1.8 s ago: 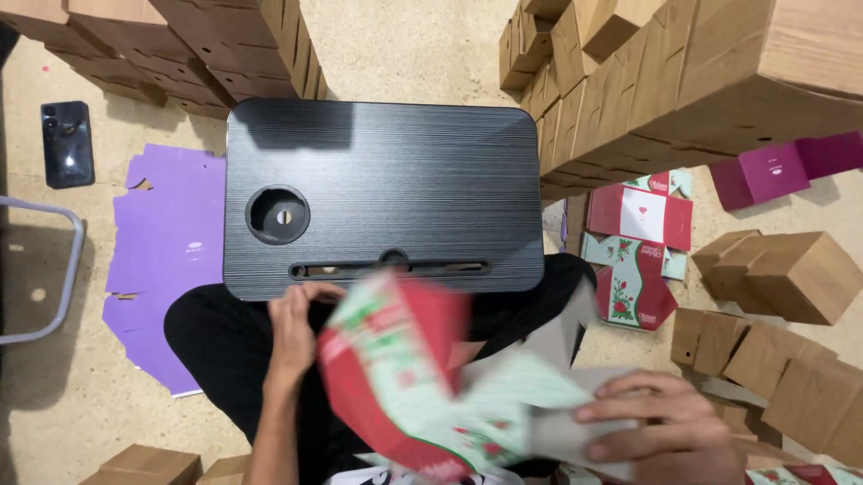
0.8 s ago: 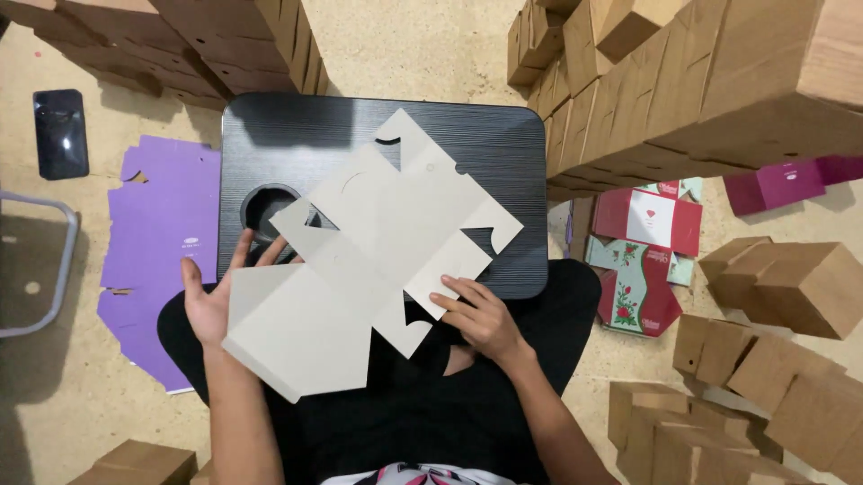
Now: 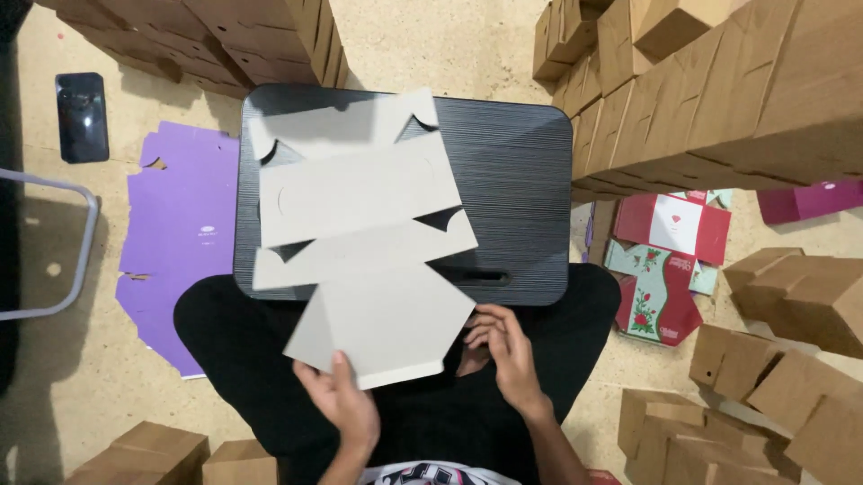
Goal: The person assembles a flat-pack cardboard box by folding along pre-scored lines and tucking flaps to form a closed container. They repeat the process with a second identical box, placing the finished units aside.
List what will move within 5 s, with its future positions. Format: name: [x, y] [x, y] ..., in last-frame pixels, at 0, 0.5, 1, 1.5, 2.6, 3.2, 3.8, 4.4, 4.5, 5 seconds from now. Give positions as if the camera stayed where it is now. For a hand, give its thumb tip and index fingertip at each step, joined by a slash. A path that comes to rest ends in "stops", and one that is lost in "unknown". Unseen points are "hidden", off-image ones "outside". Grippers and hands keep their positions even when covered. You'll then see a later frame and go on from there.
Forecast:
red and mint floral box blank with white inside: [367, 236] [414, 236] [434, 299] [427, 271] [429, 270] [439, 259] stops
left hand: [336, 356]/[304, 341] [442, 400]/[454, 391] [273, 293]/[235, 273] [367, 335]/[377, 322] [428, 167]/[429, 123] [448, 170]/[420, 125] [459, 178]/[422, 123] [416, 168]/[388, 115] [410, 163]/[400, 122] [412, 163]/[407, 142]
right hand: [491, 329]/[478, 308] [541, 297]/[535, 278] [522, 179]/[522, 177] [438, 165]/[454, 124] [429, 157]/[433, 115] [486, 169]/[487, 140] [469, 182]/[469, 146] [470, 181]/[487, 148] stops

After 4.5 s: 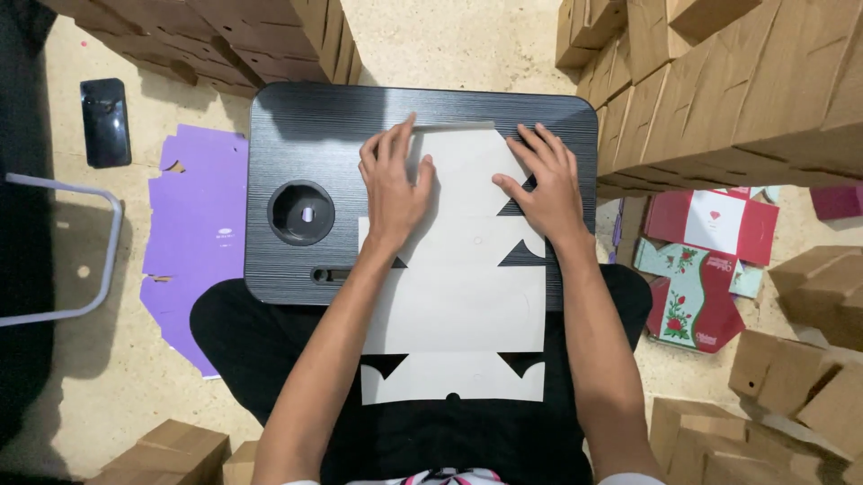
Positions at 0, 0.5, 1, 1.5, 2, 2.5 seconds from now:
red and mint floral box blank with white inside: [456, 263] [456, 265] [446, 264] [454, 252] [467, 259] [485, 281]
left hand: [426, 162]/[414, 119] [428, 161]/[423, 140] [432, 163]/[420, 121] [410, 129]/[399, 105] [419, 129]/[431, 124] [426, 126]/[440, 124]
right hand: [490, 177]/[508, 142] [492, 175]/[502, 140] [443, 168]/[451, 125] [455, 108]/[455, 106] [469, 105]/[464, 106] [443, 123]/[448, 116]

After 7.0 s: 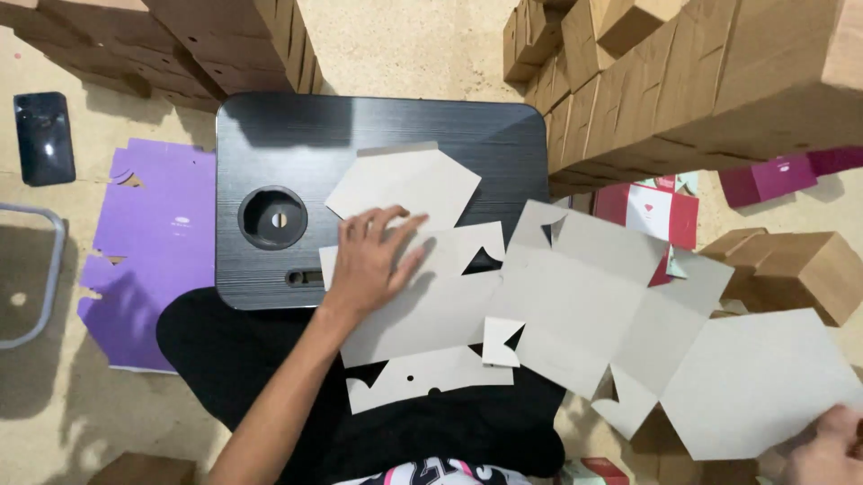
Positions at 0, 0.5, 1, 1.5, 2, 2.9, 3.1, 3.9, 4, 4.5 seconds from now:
red and mint floral box blank with white inside: hidden [740, 290] [701, 281] [646, 304] stops
left hand: [418, 245]/[418, 209] [399, 246]/[396, 216] [370, 212]/[359, 176] [363, 170]/[343, 127] [371, 167]/[367, 154] [370, 193]/[370, 165] [369, 197]/[369, 163] [373, 196]/[368, 162] [377, 201]/[385, 164] [425, 223]/[425, 175]

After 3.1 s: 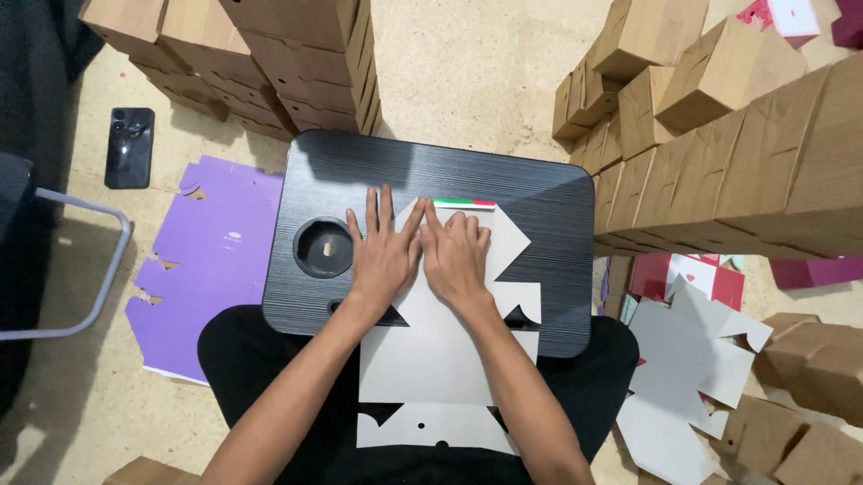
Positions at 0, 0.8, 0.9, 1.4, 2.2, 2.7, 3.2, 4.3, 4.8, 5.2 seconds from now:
left hand: [421, 234]/[424, 201] [425, 234]/[424, 200] [428, 238]/[441, 205] [472, 265]/[477, 219] [483, 242]/[476, 205] [482, 243]/[478, 205] [425, 234]/[403, 208] [433, 216]/[433, 205] [440, 256]/[429, 238] [441, 281]/[421, 256]
right hand: [426, 224]/[425, 204] [518, 228]/[503, 221] [526, 229]/[518, 215] [554, 236]/[521, 230] [480, 271]/[481, 256] [463, 261]/[488, 234] [449, 276]/[491, 238] [452, 274]/[490, 236] [453, 276]/[492, 238] [465, 275]/[498, 237]

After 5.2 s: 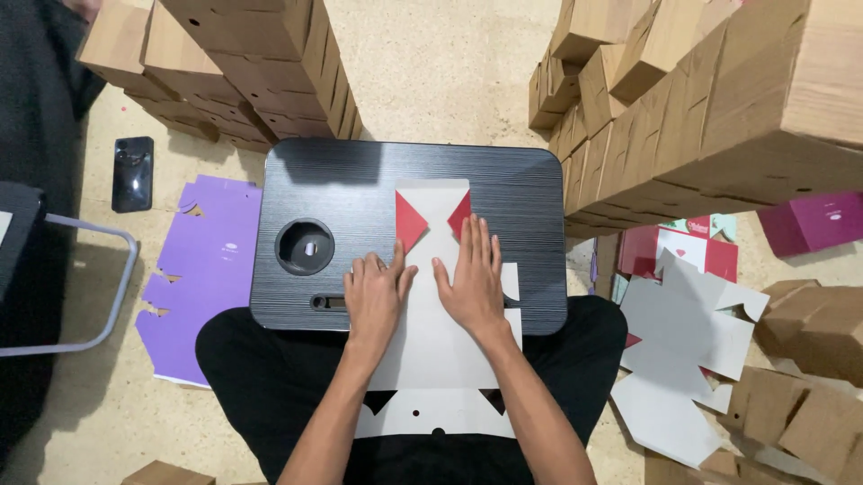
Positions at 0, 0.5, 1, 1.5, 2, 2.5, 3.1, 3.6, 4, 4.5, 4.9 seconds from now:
red and mint floral box blank with punched hole: [434, 303] [435, 298] [438, 278] [438, 279] [435, 282] [438, 281] [436, 279] [433, 254] [436, 258] stops
left hand: [416, 267]/[396, 246] [390, 233]/[380, 226] [384, 226]/[383, 216] [380, 243]/[405, 224] [410, 258]/[412, 214] [428, 291]/[421, 220] [437, 285]/[455, 227] [393, 153]/[387, 108] [450, 249]/[444, 203] [441, 240]/[446, 198] [445, 254]/[457, 219]
right hand: [434, 259]/[466, 222] [474, 240]/[485, 221] [480, 214]/[489, 216] [506, 241]/[468, 226] [401, 245]/[419, 214] [502, 236]/[509, 208] [517, 236]/[513, 203] [487, 241]/[494, 214] [493, 244]/[497, 215] [449, 260]/[454, 218] [422, 273]/[452, 241]

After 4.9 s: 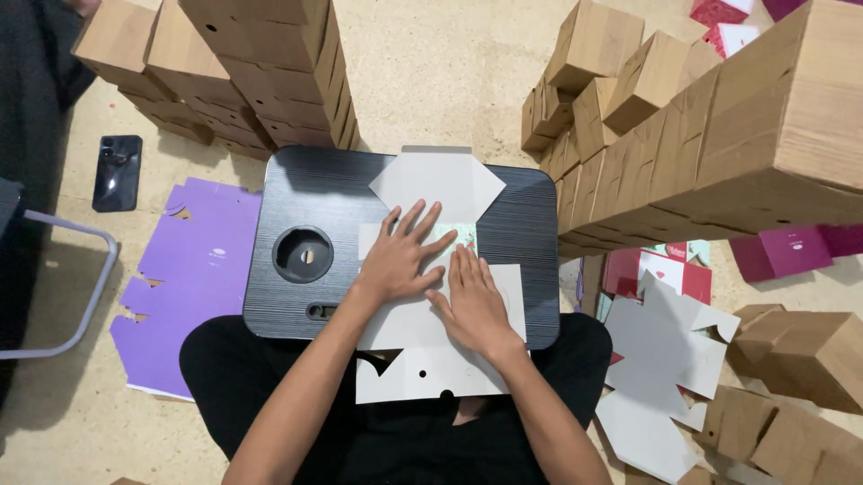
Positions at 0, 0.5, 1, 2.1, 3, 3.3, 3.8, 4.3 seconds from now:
left hand: [446, 269]/[458, 235] [449, 258]/[457, 231] [402, 249]/[374, 210] [415, 259]/[412, 243] [421, 278]/[398, 243] [418, 275]/[393, 239] [415, 262]/[392, 226] [417, 263]/[390, 226]
right hand: [424, 287]/[452, 256] [432, 270]/[460, 244] [438, 286]/[461, 250] [439, 284]/[461, 248] [458, 280]/[478, 251] [463, 270]/[501, 248] [469, 271]/[494, 247] [487, 300]/[512, 271]

